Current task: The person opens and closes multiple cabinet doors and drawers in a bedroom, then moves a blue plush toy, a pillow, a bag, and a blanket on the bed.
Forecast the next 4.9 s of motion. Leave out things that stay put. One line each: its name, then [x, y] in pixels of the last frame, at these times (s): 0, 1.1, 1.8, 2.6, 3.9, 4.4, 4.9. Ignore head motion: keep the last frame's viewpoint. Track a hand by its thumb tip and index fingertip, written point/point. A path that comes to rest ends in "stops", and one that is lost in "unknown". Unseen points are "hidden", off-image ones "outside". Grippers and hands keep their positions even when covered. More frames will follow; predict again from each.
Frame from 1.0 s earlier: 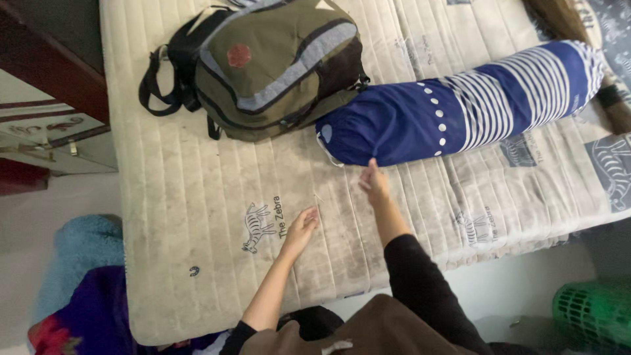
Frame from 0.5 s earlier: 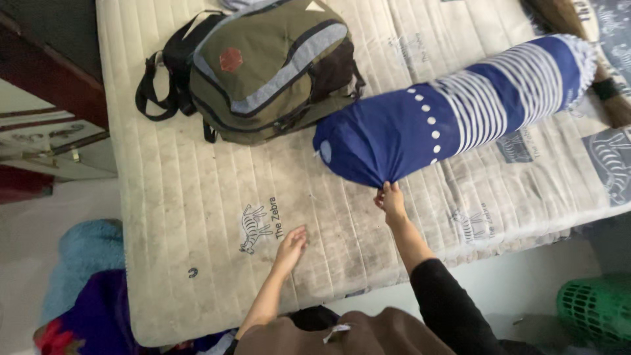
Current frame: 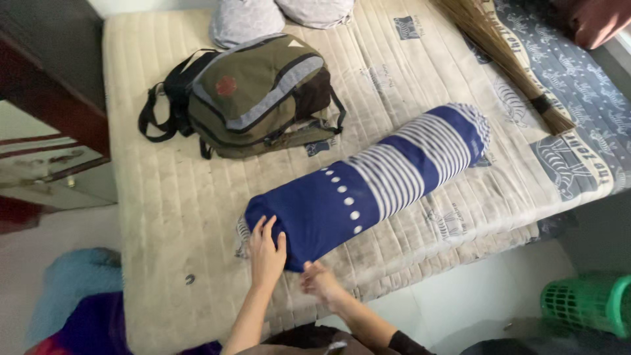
blue and white striped bolster pillow: [370, 187] [346, 268] [159, 335] outside outside [12, 337] [12, 337]
thin green stick: hidden [288, 218] [288, 218] [288, 218] [177, 214] hidden hidden
left hand: [283, 235]/[272, 218] [306, 269]/[295, 264] outside outside [68, 345]/[67, 327] [127, 284]/[112, 270] [165, 276]/[132, 247]
right hand: [308, 262]/[306, 270] [377, 271]/[369, 273] [249, 286]/[254, 276] [82, 326]/[94, 302] [151, 274]/[159, 246] [143, 299]/[139, 282] [194, 230]/[191, 218]

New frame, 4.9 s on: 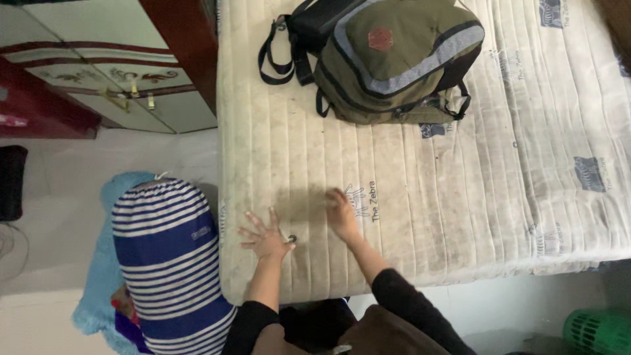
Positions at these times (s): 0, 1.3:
olive green backpack: [399, 59] [394, 122]
right hand: [329, 205]/[330, 192] [395, 202]/[391, 197]

